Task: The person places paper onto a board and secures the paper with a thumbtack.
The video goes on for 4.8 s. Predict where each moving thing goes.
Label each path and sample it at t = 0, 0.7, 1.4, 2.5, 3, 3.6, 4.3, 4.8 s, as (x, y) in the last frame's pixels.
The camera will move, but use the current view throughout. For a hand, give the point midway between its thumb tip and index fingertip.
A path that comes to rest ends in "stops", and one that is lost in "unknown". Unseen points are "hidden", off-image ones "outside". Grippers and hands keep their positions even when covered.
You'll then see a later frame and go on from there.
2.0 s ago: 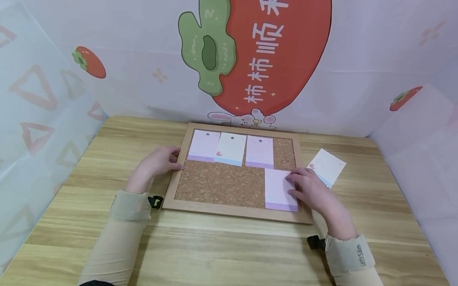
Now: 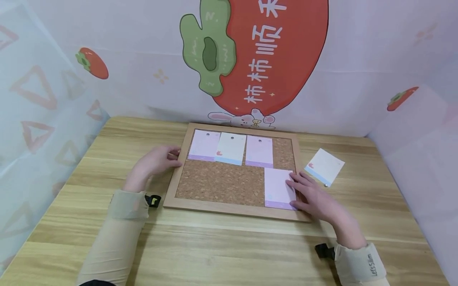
small metal thumbtack: hidden (157, 152) (157, 152) (158, 156) (160, 155) (164, 151) (177, 153) (188, 156)
left hand: (176, 155) (151, 140) (152, 151) (153, 156) (155, 155) (158, 152) (171, 153) (183, 154)

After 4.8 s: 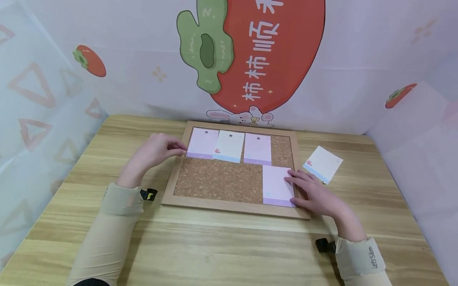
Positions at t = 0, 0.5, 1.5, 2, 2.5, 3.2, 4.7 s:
small metal thumbtack: (185, 153) (189, 155) (222, 165) (252, 167) (274, 169) (280, 170) (278, 170)
left hand: (181, 152) (183, 156) (218, 165) (249, 167) (271, 169) (278, 170) (274, 170)

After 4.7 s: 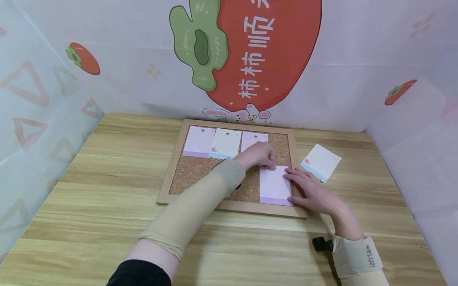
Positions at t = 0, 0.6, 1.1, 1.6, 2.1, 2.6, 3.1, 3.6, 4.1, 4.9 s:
left hand: (271, 169) (270, 168) (269, 168) (270, 168) (270, 167) (261, 157) (224, 143) (184, 150) (170, 153) (172, 157)

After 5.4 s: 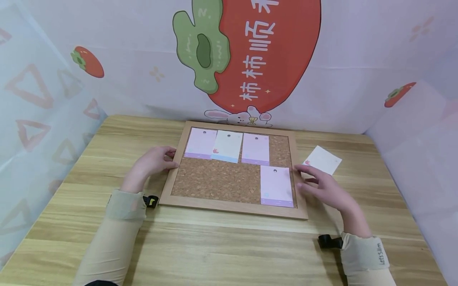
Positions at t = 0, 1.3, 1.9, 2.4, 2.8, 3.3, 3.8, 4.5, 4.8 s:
white note paper with blue border: (321, 163) (321, 163) (322, 164) (323, 162) (325, 160) (326, 145) (308, 154) (283, 167) (265, 174)
right hand: (293, 177) (334, 157) (332, 164) (335, 160) (341, 153) (343, 139) (324, 145) (295, 153) (277, 159)

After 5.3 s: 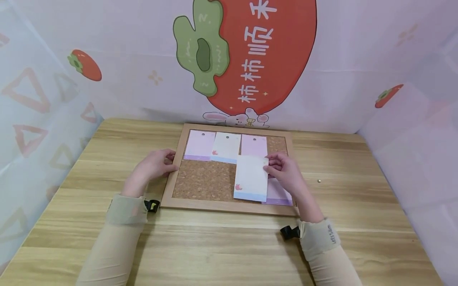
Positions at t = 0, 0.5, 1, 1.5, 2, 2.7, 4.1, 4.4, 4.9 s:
left hand: (173, 161) (172, 161) (173, 161) (172, 161) (173, 161) (173, 161) (213, 173) (230, 190) (230, 189)
right hand: (262, 164) (255, 167) (251, 169) (249, 171) (248, 175) (243, 188) stops

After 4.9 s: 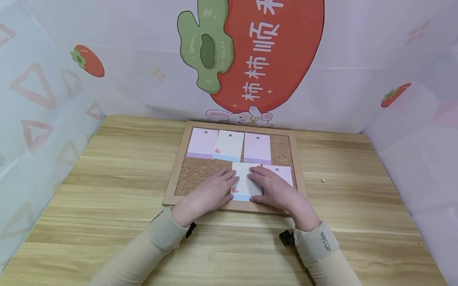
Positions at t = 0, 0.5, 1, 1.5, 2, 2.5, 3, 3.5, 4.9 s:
small metal thumbtack: (323, 180) (323, 180) (323, 180) (323, 180) (323, 180) (324, 179) (323, 179) (322, 179) (315, 171)
right hand: (246, 188) (250, 183) (274, 174) (306, 168) (325, 174) (323, 180) (322, 181) (322, 181) (315, 171)

